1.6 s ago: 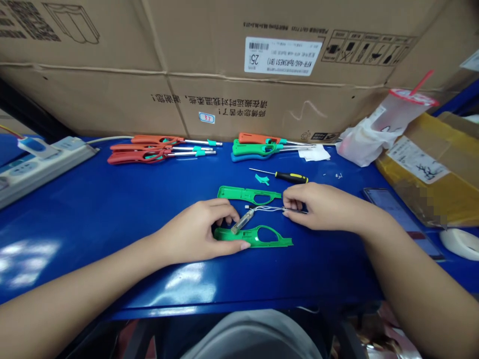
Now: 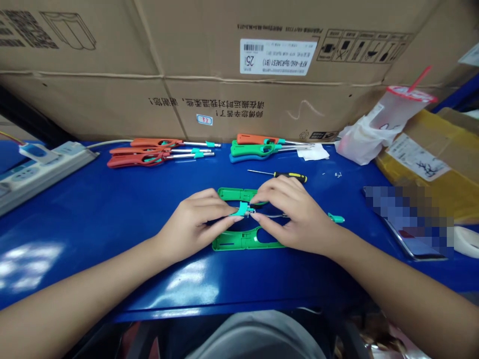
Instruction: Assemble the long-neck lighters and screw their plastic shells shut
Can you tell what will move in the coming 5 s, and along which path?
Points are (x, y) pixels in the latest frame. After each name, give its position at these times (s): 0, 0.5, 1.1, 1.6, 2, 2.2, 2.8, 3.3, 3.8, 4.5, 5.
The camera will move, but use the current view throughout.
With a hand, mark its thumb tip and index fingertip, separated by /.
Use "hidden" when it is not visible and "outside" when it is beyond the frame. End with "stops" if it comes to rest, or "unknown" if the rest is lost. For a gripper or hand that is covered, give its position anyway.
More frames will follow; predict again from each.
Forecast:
lighter gas tank with wires and metal neck: (268, 216) (268, 216) (268, 216) (268, 216) (268, 216) (268, 216) (268, 216) (260, 215) stops
small teal plastic trigger: (244, 209) (269, 230) (267, 241) (268, 238) (266, 237) (265, 235) (268, 235) (268, 235) (268, 236) (270, 241) (272, 237)
left hand: (241, 219)/(246, 219) (245, 262)/(245, 231) (243, 248)/(247, 232) (243, 248)/(248, 232) (243, 248)/(248, 232) (244, 247)/(249, 232) (245, 251)/(247, 226) (235, 215)/(237, 209) (235, 216)/(239, 207) (241, 248)/(247, 233) (240, 247)/(245, 232)
right hand: (254, 213)/(250, 207) (262, 236)/(268, 232) (263, 239)/(275, 244) (265, 235)/(276, 241) (268, 230)/(266, 229) (268, 228)/(264, 233) (269, 213)/(264, 216) (281, 211)/(283, 215) (271, 233)/(267, 230) (277, 247)/(270, 247) (284, 231)/(270, 237)

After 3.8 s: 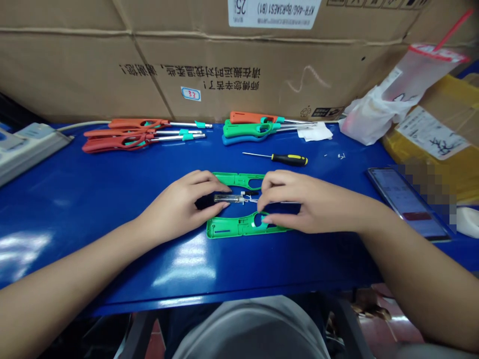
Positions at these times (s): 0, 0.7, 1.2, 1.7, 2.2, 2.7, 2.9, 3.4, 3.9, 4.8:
small teal plastic trigger: (263, 223) (266, 228) (268, 223) (270, 222) (268, 209) (263, 220) (264, 220) (259, 222) (256, 223) (256, 219)
left hand: (227, 203)/(232, 193) (234, 236)/(241, 220) (233, 235)/(239, 219) (234, 235)/(239, 220) (234, 235)/(238, 219) (233, 234)/(238, 219) (233, 234)/(237, 220) (233, 235)/(238, 219) (234, 234)/(239, 220) (233, 235)/(243, 217)
right hand: (267, 220)/(262, 216) (273, 234)/(265, 234) (280, 218)/(266, 224) (277, 225)/(268, 228) (268, 215)/(269, 214) (271, 225)/(275, 229) (276, 226)/(277, 227) (277, 226)/(283, 233) (271, 224)/(276, 233) (283, 234)/(252, 233)

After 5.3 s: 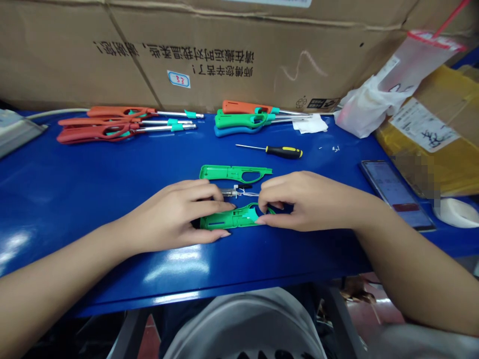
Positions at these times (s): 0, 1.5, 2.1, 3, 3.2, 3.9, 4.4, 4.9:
green lighter shell half (base): (240, 217) (243, 218) (243, 218) (245, 211) (240, 203) (237, 202) stops
lighter gas tank with wires and metal neck: (248, 193) (255, 199) (257, 206) (252, 216) (251, 219) (247, 210) (244, 211) (248, 208)
small teal plastic trigger: (251, 214) (246, 200) stops
left hand: (227, 232)/(235, 210) (225, 202)/(226, 200) (222, 215)/(225, 211) (221, 216)/(225, 206) (220, 214)/(219, 204) (220, 213)/(224, 202) stops
right hand: (261, 220)/(271, 218) (297, 200)/(294, 204) (299, 200)/(296, 206) (295, 204)/(295, 212) (296, 208)/(298, 216) (293, 195)/(288, 205) (285, 192)/(288, 203) (292, 191)/(294, 202)

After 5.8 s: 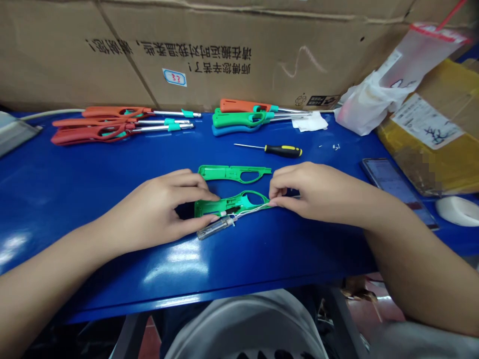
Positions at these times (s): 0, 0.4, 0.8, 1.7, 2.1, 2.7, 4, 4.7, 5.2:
green lighter shell half (base): (233, 204) (231, 205) (231, 206) (229, 214) (227, 216) (227, 219) (230, 219) stops
lighter gas tank with wires and metal neck: (244, 212) (242, 216) (240, 217) (234, 224) (233, 226) (233, 228) (236, 229) stops
small teal plastic trigger: (244, 201) (244, 201) (242, 206) (241, 212) (240, 215) (238, 216) (242, 214) (243, 215) (246, 215)
left hand: (216, 215)/(220, 204) (212, 218)/(225, 200) (226, 215)/(223, 214) (222, 213)/(227, 213) (224, 215)/(227, 212) (222, 217)/(229, 214) (225, 217)/(234, 215) (224, 219)/(233, 218) (225, 221)/(237, 216)
right hand: (276, 200)/(280, 208) (272, 207)/(277, 210) (246, 197)/(248, 197) (250, 218)/(249, 212) (247, 220)/(248, 214) (243, 224)/(244, 215) (248, 218)/(248, 212) (248, 218)/(247, 214) (250, 219)/(251, 213)

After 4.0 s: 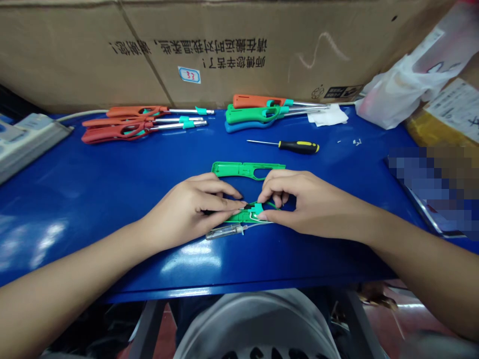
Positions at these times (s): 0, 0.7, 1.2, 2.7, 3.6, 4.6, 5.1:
green lighter shell half (base): (244, 215) (245, 216) (246, 216) (246, 212) (243, 203) stops
lighter gas tank with wires and metal neck: (250, 225) (251, 226) (252, 226) (254, 226) (249, 217) stops
small teal plastic trigger: (256, 210) (257, 211) (260, 211) (250, 201) stops
left hand: (239, 213)/(248, 211) (239, 215)/(247, 214) (240, 217)/(251, 213) (231, 216)/(264, 196) (240, 201)/(251, 196) (241, 199)/(250, 194) (240, 198)/(251, 192)
right hand: (262, 214)/(261, 208) (263, 215)/(261, 210) (264, 216)/(265, 210) (268, 212)/(272, 208) (257, 208)/(256, 192) (256, 188)/(259, 189) (261, 203)/(260, 195)

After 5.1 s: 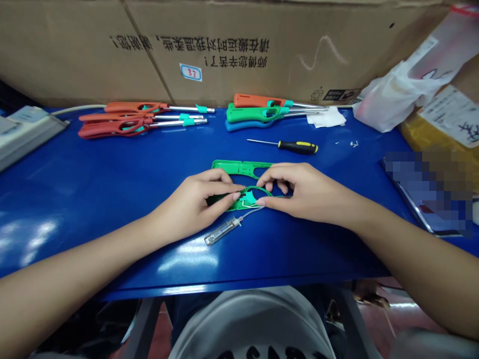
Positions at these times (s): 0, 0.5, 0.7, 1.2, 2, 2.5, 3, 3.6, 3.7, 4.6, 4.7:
lighter gas tank with wires and metal neck: (249, 212) (250, 211) (250, 210) (250, 209) (254, 209) (257, 209) (258, 212) (256, 209) (257, 208) (250, 202) (250, 202)
left hand: (240, 196)/(251, 190) (229, 200)/(258, 201) (229, 198)/(258, 199) (227, 198)/(258, 200) (238, 212)/(253, 206) (238, 214)/(258, 207) (241, 218)/(257, 207) (241, 223)/(246, 209) (239, 231)/(232, 215) (227, 203)/(231, 196) (227, 203)/(232, 196)
right hand: (260, 201)/(259, 194) (257, 202)/(259, 191) (266, 184)/(267, 186) (275, 197)/(282, 199) (280, 195)/(277, 199) (281, 197)/(280, 205) (279, 198)/(275, 202) (277, 193)/(275, 196) (281, 193)/(279, 196) (271, 199)/(270, 191) (270, 200)/(267, 191)

